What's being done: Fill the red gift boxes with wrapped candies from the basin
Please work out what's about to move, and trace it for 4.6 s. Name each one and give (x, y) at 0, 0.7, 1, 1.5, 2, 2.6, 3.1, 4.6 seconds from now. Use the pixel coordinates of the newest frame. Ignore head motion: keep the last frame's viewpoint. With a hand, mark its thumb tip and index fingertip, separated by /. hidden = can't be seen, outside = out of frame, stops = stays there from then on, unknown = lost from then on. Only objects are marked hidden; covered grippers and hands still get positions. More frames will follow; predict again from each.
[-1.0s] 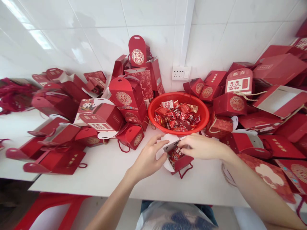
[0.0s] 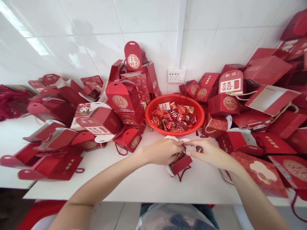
small red gift box with red cord handle: (178, 161) (181, 161) (180, 160) (186, 162) (190, 156) (191, 162) (188, 160) (185, 162)
left hand: (178, 153)/(182, 156) (176, 163)/(180, 161) (176, 153)/(186, 158) (179, 154)/(176, 157) (184, 141)/(185, 146) (191, 153)/(187, 153) (187, 146)/(188, 148) (183, 154)/(180, 153)
right hand: (186, 151)/(180, 144) (187, 152)/(180, 141) (192, 164)/(185, 151) (196, 164)/(191, 146) (197, 161)/(197, 162) (198, 156)/(193, 154) (198, 155)/(193, 148) (194, 159)/(188, 151)

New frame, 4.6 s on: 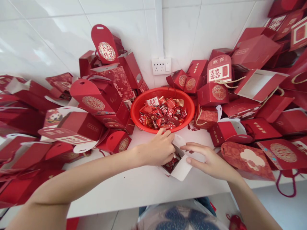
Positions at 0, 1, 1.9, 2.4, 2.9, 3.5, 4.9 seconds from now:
small red gift box with red cord handle: (177, 162) (170, 157) (170, 157) (171, 157) (171, 156) (172, 157) (167, 164)
left hand: (174, 153)/(171, 153) (170, 145)/(168, 146) (169, 151)/(176, 148) (167, 149)/(174, 147) (168, 153)/(171, 154) (165, 158)/(164, 161) (174, 152)/(173, 156)
right hand: (185, 158)/(178, 150) (184, 164)/(178, 148) (178, 156)/(176, 150) (179, 155)/(177, 149) (179, 155)/(176, 150) (179, 158)/(176, 150) (183, 164)/(178, 158)

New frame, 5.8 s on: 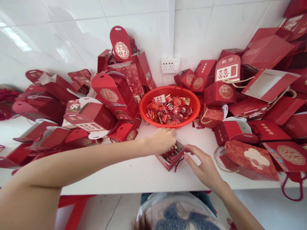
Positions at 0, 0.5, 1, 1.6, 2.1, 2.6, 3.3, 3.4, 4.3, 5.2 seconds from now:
small red gift box with red cord handle: (171, 156) (170, 153) (171, 152) (171, 152) (169, 150) (169, 152) (169, 151) (169, 151) (173, 151) (178, 143)
left hand: (170, 142)/(169, 145) (170, 137)/(168, 137) (169, 136)/(166, 137) (169, 137)/(166, 129) (162, 158)/(169, 144) (169, 150)/(171, 141) (166, 142)/(165, 137) (166, 142)/(165, 137) (181, 129)/(184, 122) (197, 116)/(197, 91)
right hand: (186, 154)/(182, 149) (185, 152)/(182, 148) (184, 152)/(181, 145) (183, 149)/(182, 145) (179, 146)/(177, 135) (178, 149)/(173, 142) (181, 154)/(181, 143) (185, 149)/(183, 140) (175, 131)/(170, 116) (180, 136)/(193, 94)

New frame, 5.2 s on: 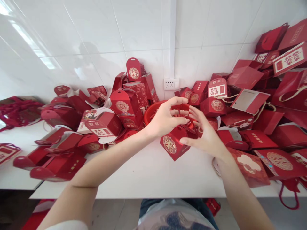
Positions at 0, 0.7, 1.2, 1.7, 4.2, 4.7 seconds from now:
small red gift box with red cord handle: (177, 142) (144, 143) hidden hidden (93, 159) (91, 151)
left hand: (190, 120)/(189, 103) (129, 110)/(132, 93) unknown
right hand: (178, 136)/(188, 106) (181, 153)/(184, 124) (198, 160)/(195, 146) (198, 157)/(196, 147) (191, 160)/(187, 155) (213, 155)/(209, 149)

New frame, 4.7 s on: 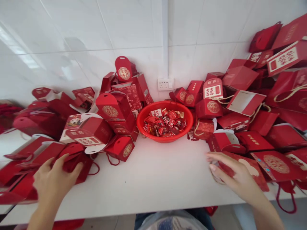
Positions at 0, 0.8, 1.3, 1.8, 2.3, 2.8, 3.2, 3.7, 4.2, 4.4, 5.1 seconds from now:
floral red gift box with white interior: (245, 171) (245, 171) (236, 169) (196, 158) (189, 156) (187, 160) (181, 162) (177, 166) (174, 165) (174, 165) (172, 167)
left hand: (78, 159)/(71, 151) (213, 163)/(217, 162) (227, 178)/(236, 172) (191, 167)/(193, 174) (181, 163)/(183, 161) (174, 156)/(181, 146) (167, 154)/(175, 144) (168, 162)/(166, 147) (158, 148)/(164, 147) (155, 146)/(158, 145) (154, 155)/(157, 152)
right hand: (212, 164)/(207, 156) (268, 185)/(276, 174) (247, 182)/(249, 172) (209, 162)/(204, 153) (196, 164)/(190, 151) (194, 172)/(192, 146) (190, 177)/(187, 150) (188, 178)/(187, 146) (185, 179)/(183, 147) (185, 179)/(183, 148) (185, 181)/(182, 150)

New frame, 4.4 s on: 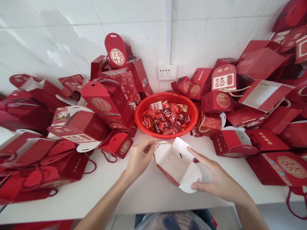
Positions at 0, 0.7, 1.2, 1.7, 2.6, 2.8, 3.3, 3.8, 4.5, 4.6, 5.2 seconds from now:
floral red gift box with white interior: (177, 165) (174, 167) (174, 165) (172, 163) (168, 167) (167, 168) (175, 158) (177, 160) stops
left hand: (155, 145)/(158, 143) (154, 155)/(158, 151) (159, 148)/(164, 143) unknown
right hand: (190, 184)/(187, 147) (189, 185)/(185, 149) (189, 185)/(184, 147) (186, 182)/(180, 145) (183, 185)/(181, 147) (182, 184)/(180, 146) (188, 173)/(189, 142) (173, 123)/(170, 111) (174, 126)/(170, 121) (174, 121)/(171, 116) (174, 114)/(173, 108)

